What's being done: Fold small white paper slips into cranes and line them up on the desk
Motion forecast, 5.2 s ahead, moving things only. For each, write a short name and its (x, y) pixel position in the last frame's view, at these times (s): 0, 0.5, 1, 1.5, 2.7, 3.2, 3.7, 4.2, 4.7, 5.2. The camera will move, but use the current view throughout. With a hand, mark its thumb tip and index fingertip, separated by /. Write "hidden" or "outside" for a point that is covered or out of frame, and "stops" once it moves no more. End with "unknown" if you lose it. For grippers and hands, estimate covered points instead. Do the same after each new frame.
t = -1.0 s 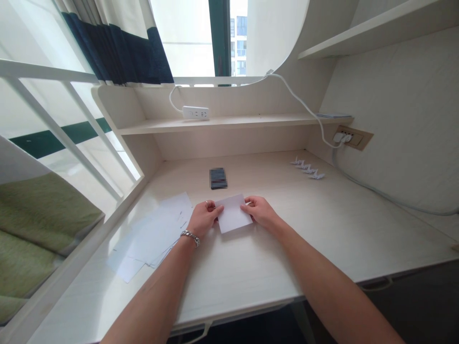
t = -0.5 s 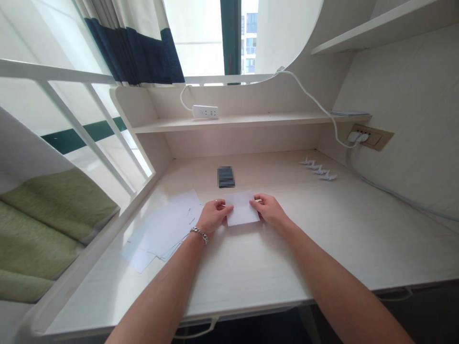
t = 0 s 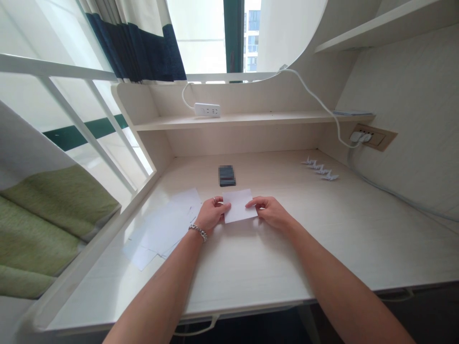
small white paper slip: (239, 205) (241, 200) (244, 200) (244, 208) (244, 213) stops
left hand: (234, 204)/(229, 202) (237, 205)/(234, 204) (235, 200)/(234, 203) (240, 210)/(236, 208) (242, 217)/(238, 207) (239, 214)/(239, 208) (239, 215)/(237, 206) (238, 213)/(238, 210) stops
right hand: (253, 213)/(245, 208) (251, 201)/(250, 205) (251, 199)/(254, 202) (250, 204)/(252, 201) (250, 208)/(247, 207) (250, 207)/(247, 207) (251, 207)/(247, 207) (251, 209)/(248, 210) stops

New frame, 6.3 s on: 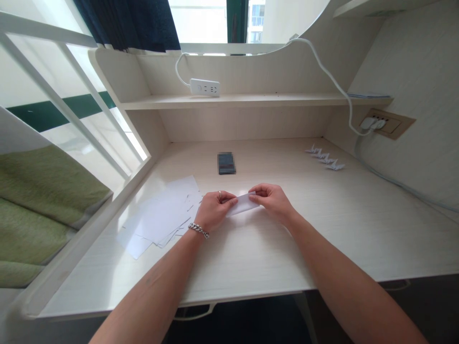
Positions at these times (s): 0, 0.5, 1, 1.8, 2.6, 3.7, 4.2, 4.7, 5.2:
small white paper slip: (242, 204) (243, 205) (242, 205) (248, 212) (244, 212) (237, 198) (239, 193) (242, 189) (243, 188)
left hand: (237, 200)/(237, 201) (239, 202)/(238, 202) (236, 199)/(235, 201) (242, 199)/(239, 201) (239, 195)/(236, 190) (237, 190)/(234, 194) (240, 193)/(236, 200) (241, 193)/(237, 201) (234, 190)/(232, 194)
right hand: (248, 197)/(248, 193) (247, 199)/(245, 198) (248, 200)/(246, 200) (245, 197)/(244, 200) (243, 194)/(243, 196) (242, 197)/(238, 197) (243, 193)/(240, 196) stops

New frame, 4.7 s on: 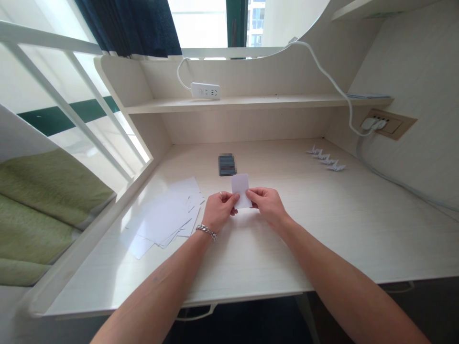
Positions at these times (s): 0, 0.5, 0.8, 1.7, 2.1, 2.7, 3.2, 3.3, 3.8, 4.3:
small white paper slip: (241, 190) (242, 190) (244, 205) (248, 209) (246, 217) (229, 197) (241, 214) (243, 215) (243, 209) (237, 198)
left hand: (240, 195)/(237, 203) (233, 191)/(232, 196) (234, 199)/(233, 204) (235, 191)/(236, 203) (241, 200)/(239, 205) (222, 185)/(219, 189) (238, 204)/(239, 208) (237, 207)/(239, 211) (234, 204)/(235, 197) (231, 194)/(229, 196)
right hand: (245, 191)/(243, 194) (243, 195)/(243, 198) (248, 193)/(249, 196) (248, 198)/(248, 203) (243, 202)/(243, 208) (254, 198)/(254, 202) (247, 204)/(247, 209) (248, 205)/(248, 209) (249, 200)/(250, 206) (246, 201)/(244, 204)

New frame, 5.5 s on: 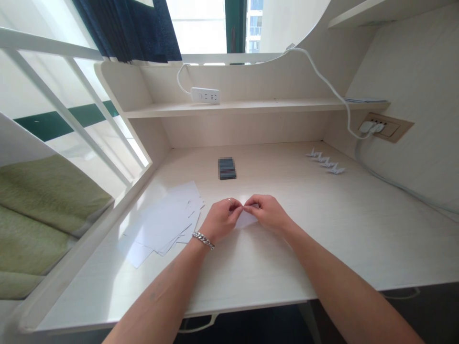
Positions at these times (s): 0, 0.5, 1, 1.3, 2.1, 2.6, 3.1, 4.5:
small white paper slip: (245, 219) (246, 209) (238, 208) (239, 205) (239, 198) (238, 200) (241, 199) (246, 199)
left hand: (241, 207)/(243, 211) (236, 200)/(236, 202) (230, 198)/(229, 202) (233, 197)/(230, 201) (232, 198)/(228, 200) (231, 199)/(230, 197) (233, 198)/(227, 207) (239, 207)/(235, 211)
right hand: (246, 207)/(245, 209) (250, 200)/(249, 202) (258, 203)/(256, 207) (248, 200)/(250, 204) (254, 193)/(251, 199) (251, 204)/(248, 193) (252, 197)/(252, 194) (253, 195)/(255, 195)

